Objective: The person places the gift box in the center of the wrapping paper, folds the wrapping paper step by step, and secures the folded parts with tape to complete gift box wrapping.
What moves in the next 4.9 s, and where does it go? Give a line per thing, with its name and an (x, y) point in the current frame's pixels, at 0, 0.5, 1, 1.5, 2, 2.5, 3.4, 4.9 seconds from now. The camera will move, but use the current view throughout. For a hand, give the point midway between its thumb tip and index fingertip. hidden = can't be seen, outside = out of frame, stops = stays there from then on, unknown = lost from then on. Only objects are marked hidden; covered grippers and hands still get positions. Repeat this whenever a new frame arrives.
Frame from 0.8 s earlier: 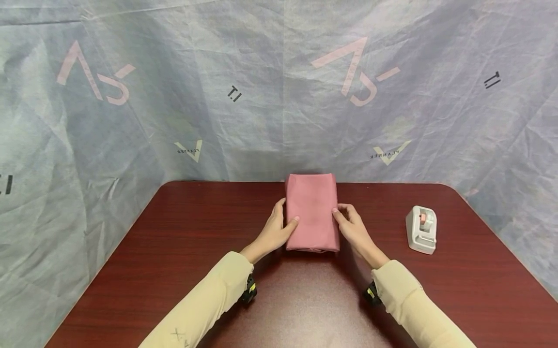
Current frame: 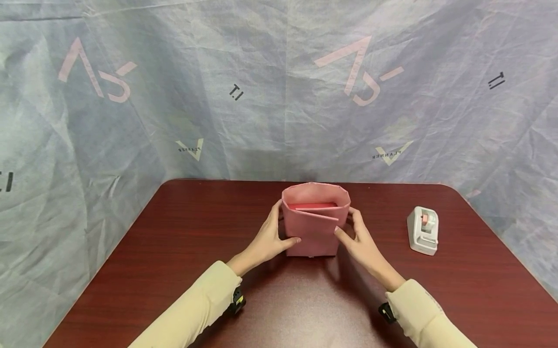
left hand: (293, 218) (299, 208) (298, 205) (298, 202) (296, 204) (295, 200) stops
right hand: (338, 218) (336, 213) (331, 206) (330, 205) (330, 203) (330, 202) (333, 202) (331, 197)

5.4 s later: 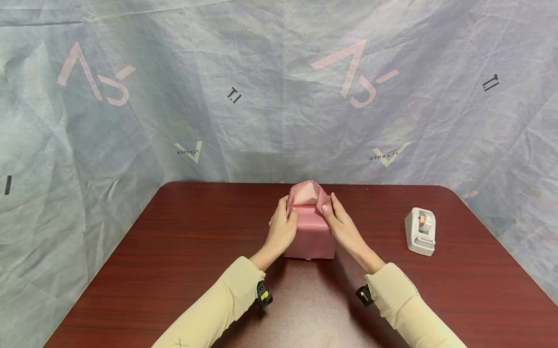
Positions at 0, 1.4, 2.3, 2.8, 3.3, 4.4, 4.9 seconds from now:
right hand: (329, 198) (321, 205) stops

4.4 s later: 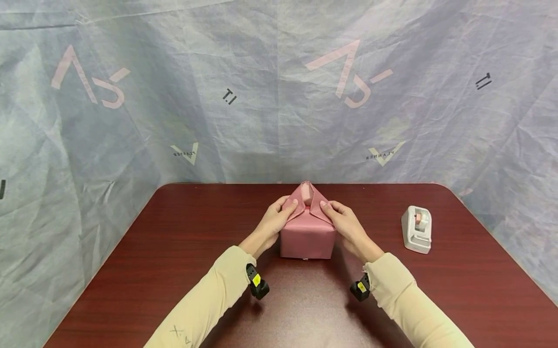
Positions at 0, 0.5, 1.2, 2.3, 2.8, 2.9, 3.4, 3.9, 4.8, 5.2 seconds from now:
left hand: (299, 200) (299, 201) (299, 202) (296, 205) (295, 209) (296, 209) (300, 217) (303, 227) stops
right hand: (320, 208) (318, 207) (318, 207) (321, 207) (322, 207) (321, 206) (320, 205) (324, 204) (382, 207) (420, 222)

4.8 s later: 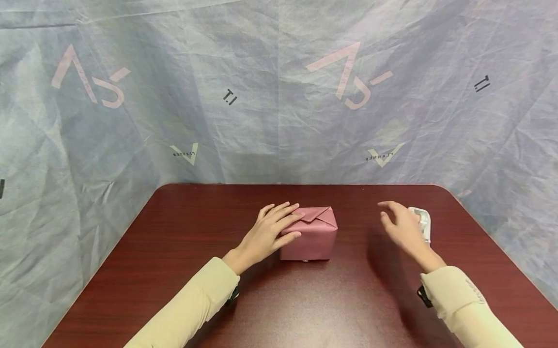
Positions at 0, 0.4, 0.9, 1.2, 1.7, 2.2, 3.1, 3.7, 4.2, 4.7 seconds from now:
right hand: (382, 208) (419, 223) (423, 239) stops

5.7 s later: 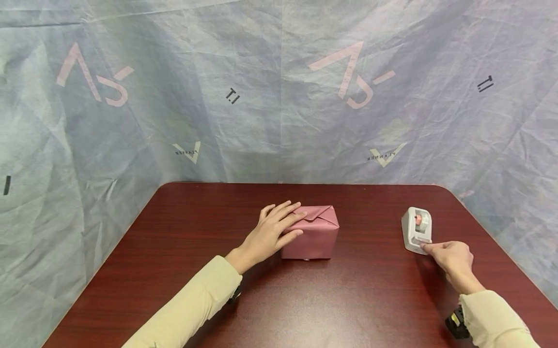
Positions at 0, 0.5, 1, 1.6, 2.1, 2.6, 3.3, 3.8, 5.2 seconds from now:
piece of clear tape: (423, 244) (424, 244) (424, 245) (417, 235) (369, 222) (335, 218) (318, 219) (313, 220) (311, 222)
right hand: (427, 253) (428, 252) (428, 253) (422, 237) (371, 220) (336, 211) (319, 214) (314, 216) (314, 219)

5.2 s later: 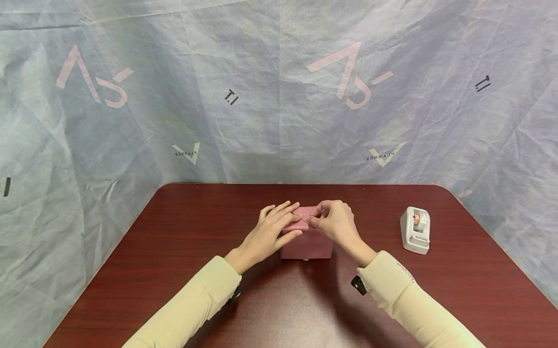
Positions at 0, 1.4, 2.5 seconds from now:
left hand: (302, 227) (303, 225) (295, 211)
right hand: (312, 218) (322, 212) (322, 219)

